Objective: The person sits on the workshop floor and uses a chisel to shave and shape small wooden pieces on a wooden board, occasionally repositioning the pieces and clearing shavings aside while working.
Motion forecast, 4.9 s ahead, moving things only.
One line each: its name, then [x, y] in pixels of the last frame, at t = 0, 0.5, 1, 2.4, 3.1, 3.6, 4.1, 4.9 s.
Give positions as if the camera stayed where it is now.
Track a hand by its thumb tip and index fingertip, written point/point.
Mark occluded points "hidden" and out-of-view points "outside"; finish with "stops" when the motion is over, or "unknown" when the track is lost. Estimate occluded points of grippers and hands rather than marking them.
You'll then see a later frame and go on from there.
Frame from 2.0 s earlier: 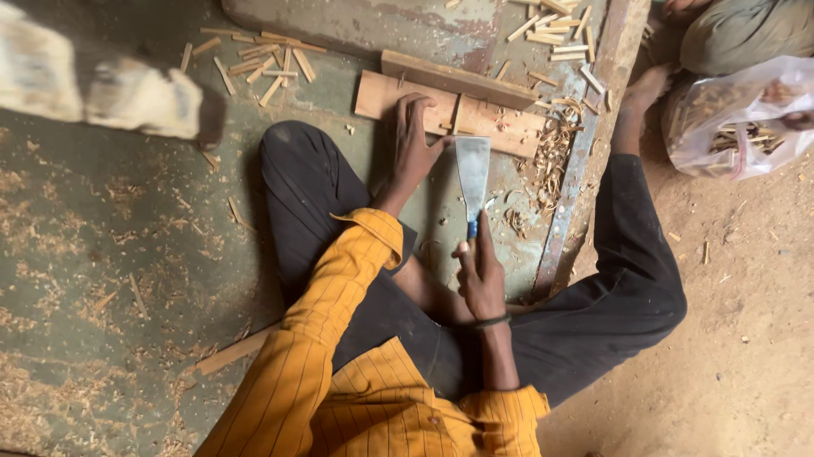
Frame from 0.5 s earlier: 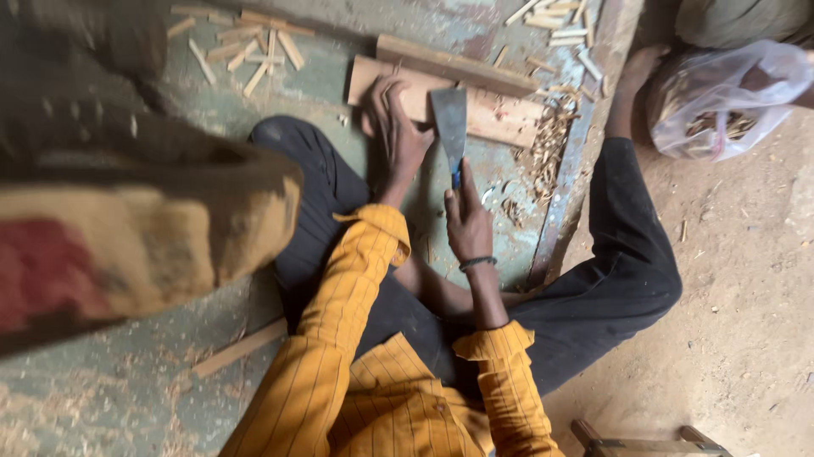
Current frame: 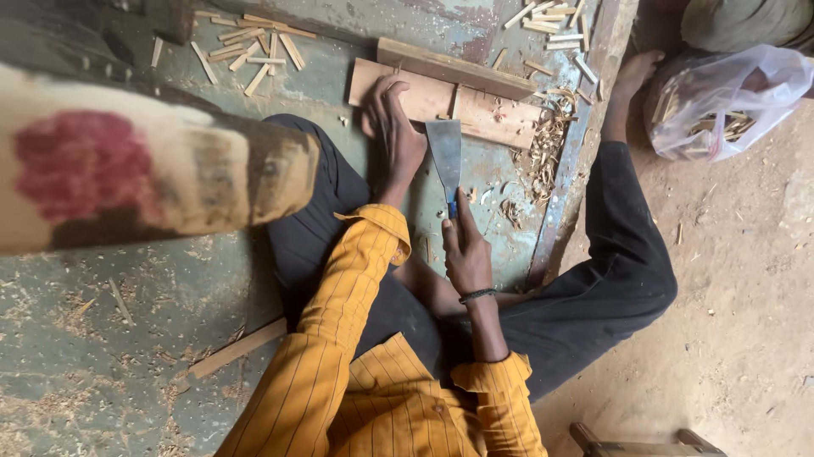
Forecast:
wide-blade chisel with blue collar: [450, 190] [449, 190] [449, 160] [450, 157] [447, 152] [520, 231] [503, 219] [454, 187]
left hand: [410, 124]/[403, 86] [418, 123]/[404, 86] [437, 120]/[401, 83] [441, 127]/[410, 93] [435, 131]/[410, 94] [450, 125]/[453, 114] [450, 133]/[460, 123] [435, 130]/[421, 82]
right hand: [447, 222]/[465, 188] [443, 220]/[464, 187] [444, 196]/[463, 167] [447, 188]/[458, 158] [442, 180]/[455, 151] [511, 257]/[527, 230] [492, 252]/[511, 222] [451, 220]/[465, 188]

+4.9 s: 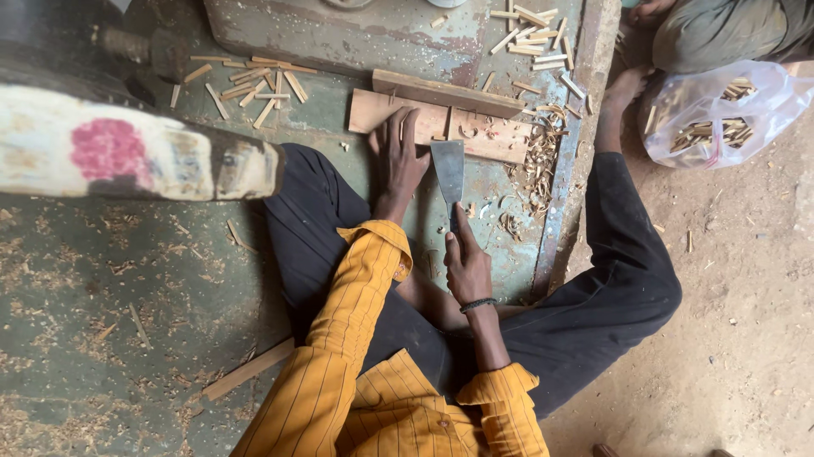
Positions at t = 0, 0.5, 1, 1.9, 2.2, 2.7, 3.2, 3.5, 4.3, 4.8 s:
wide-blade chisel with blue collar: [452, 203] [449, 173] [525, 234] [559, 218] [551, 220] [532, 218] [486, 218] [483, 217] [447, 189] [447, 177]
small wooden stick: [449, 123] [448, 122] [448, 122] [441, 140] [438, 147] [447, 125] [449, 126] [448, 127] [447, 120] [449, 114]
left hand: [432, 151]/[415, 107] [435, 151]/[414, 105] [448, 150]/[444, 133] [475, 244]/[473, 236] [437, 155]/[431, 154] [443, 150]/[439, 144] [446, 150]/[437, 145] [446, 148]/[431, 154] [426, 151]/[420, 159] [423, 149]/[422, 153]
right hand: [450, 235]/[462, 204] [443, 195]/[457, 163] [494, 263]/[490, 262] [524, 249]/[519, 247] [516, 249]/[514, 245] [501, 247]/[501, 242] [472, 252]/[485, 236] [469, 249]/[489, 225] [442, 217]/[459, 182] [439, 210]/[456, 177]

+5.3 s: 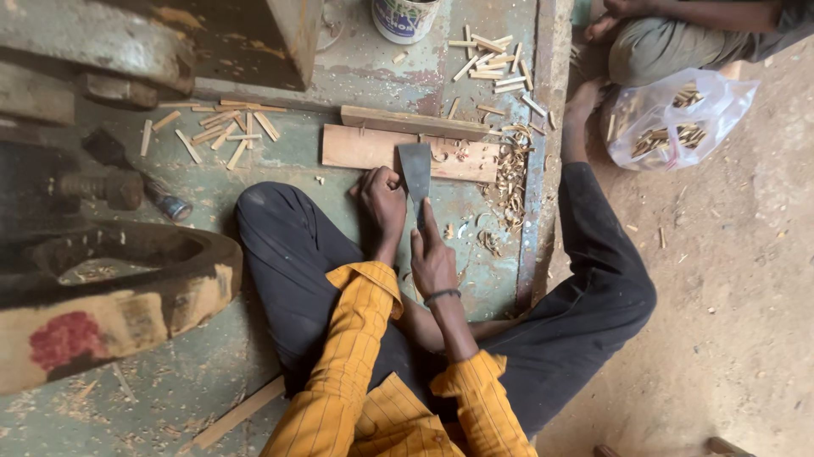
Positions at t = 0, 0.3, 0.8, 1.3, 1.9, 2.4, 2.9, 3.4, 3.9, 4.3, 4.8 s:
wide-blade chisel with blue collar: [420, 203] [419, 197] [417, 194] [414, 206] [435, 203] [558, 265] [539, 264] [530, 263] [521, 266] [519, 269] [528, 264]
small wooden stick: [420, 141] [420, 141] [420, 142] [420, 143] [416, 149] [413, 155] [373, 162] [228, 121] hidden hidden hidden
left hand: [395, 180]/[396, 183] [393, 183]/[394, 186] [416, 170]/[381, 172] [392, 174]/[378, 169] [408, 177]/[382, 168] [416, 159]/[412, 149] [359, 152]/[355, 145] [210, 99]/[190, 108] [475, 98]/[469, 90] [514, 55]/[530, 26] [531, 106]/[532, 78]
right hand: [415, 234]/[430, 200] [414, 223]/[430, 189] [412, 225]/[428, 192] [410, 233]/[426, 200] [434, 236]/[433, 218] [547, 283]/[527, 270] [531, 281]/[513, 271] [517, 283]/[502, 270] [506, 289]/[494, 276] [507, 296]/[494, 283] [511, 291]/[503, 274]

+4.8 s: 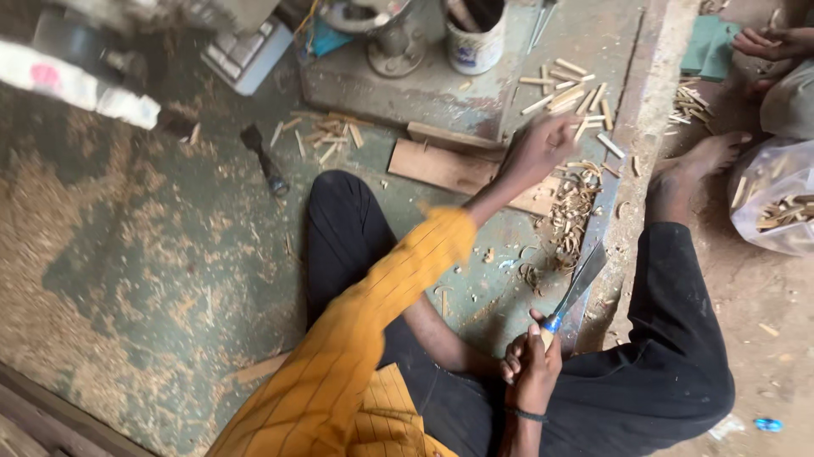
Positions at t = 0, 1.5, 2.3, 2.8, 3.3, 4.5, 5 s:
wide-blade chisel with blue collar: [563, 307] [546, 297] [543, 299] [539, 295] [536, 296] [461, 237] [465, 209]
small wooden stick: [567, 127] [474, 170] [474, 167] [474, 168] [474, 171] [467, 168] [470, 160]
left hand: [587, 137]/[592, 111] [469, 186]/[467, 176] [464, 186]/[467, 177] [469, 189]/[470, 179] [467, 190]/[463, 164] [456, 182]/[409, 155] [461, 185]/[411, 160]
right hand: [535, 329]/[534, 312] [512, 319]/[518, 304] [508, 324]/[514, 310] [505, 322]/[512, 308] [505, 320]/[513, 307] [452, 266]/[467, 238] [458, 231]/[473, 205]

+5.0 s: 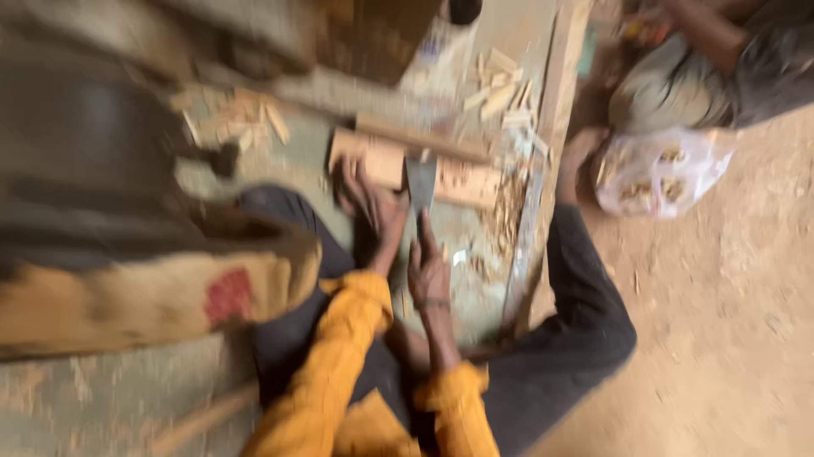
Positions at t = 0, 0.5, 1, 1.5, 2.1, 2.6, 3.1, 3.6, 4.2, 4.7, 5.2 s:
wide-blade chisel with blue collar: [422, 209] [430, 239] [422, 224] [457, 226] [497, 265] [460, 255] [430, 241] [426, 233] [425, 241] [423, 225] [465, 254]
left hand: [412, 183]/[360, 158] [399, 180]/[360, 152] [413, 176]/[362, 152] [415, 186]/[384, 159] [418, 185]/[423, 177] [425, 188]/[409, 161] [419, 183]/[387, 159] [418, 181]/[385, 160] [408, 179]/[382, 159] [420, 184]/[382, 158] [423, 188]/[393, 160]
right hand: [418, 233]/[431, 204] [426, 273]/[440, 244] [417, 253]/[431, 224] [446, 262]/[461, 234] [487, 296]/[502, 270] [453, 288]/[470, 258] [427, 273]/[442, 244] [422, 263]/[438, 236] [422, 267]/[437, 237] [417, 255]/[434, 227] [453, 289]/[437, 279]

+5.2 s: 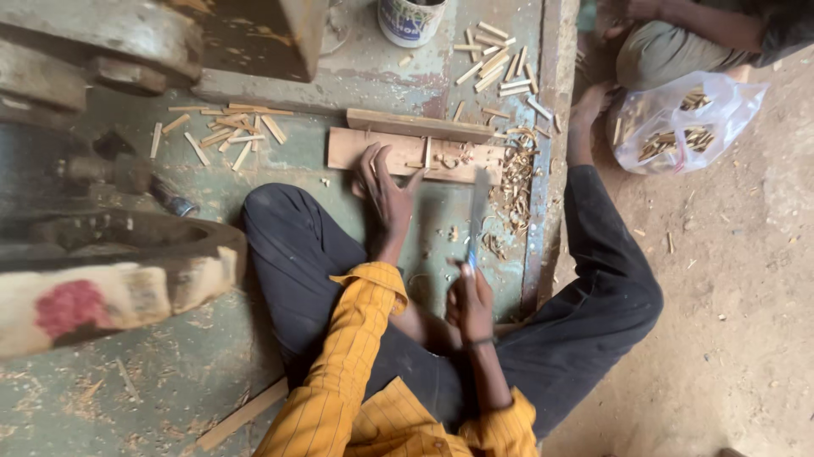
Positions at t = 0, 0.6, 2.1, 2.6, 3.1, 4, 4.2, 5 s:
wide-blade chisel with blue collar: [474, 235] [517, 248] [521, 258] [553, 254] [540, 271] [530, 258] [511, 253] [495, 248]
small wooden stick: [427, 152] [447, 196] hidden hidden hidden hidden hidden hidden
small wooden stick: hidden hidden hidden hidden hidden [425, 172] [430, 167] [414, 147]
left hand: [424, 174]/[389, 149] [424, 196]/[429, 187] [406, 326]/[413, 309] [627, 335]/[659, 338] [527, 108]/[545, 97] [416, 189]/[413, 180] [420, 186]/[419, 176] [409, 171]/[415, 162]
right hand: [465, 271]/[449, 263] [484, 276]/[484, 276] [494, 275]/[494, 275] [510, 283]/[504, 282] [518, 292]/[510, 287] [497, 289]/[502, 272] [489, 281]/[485, 268] [476, 281]/[474, 270]

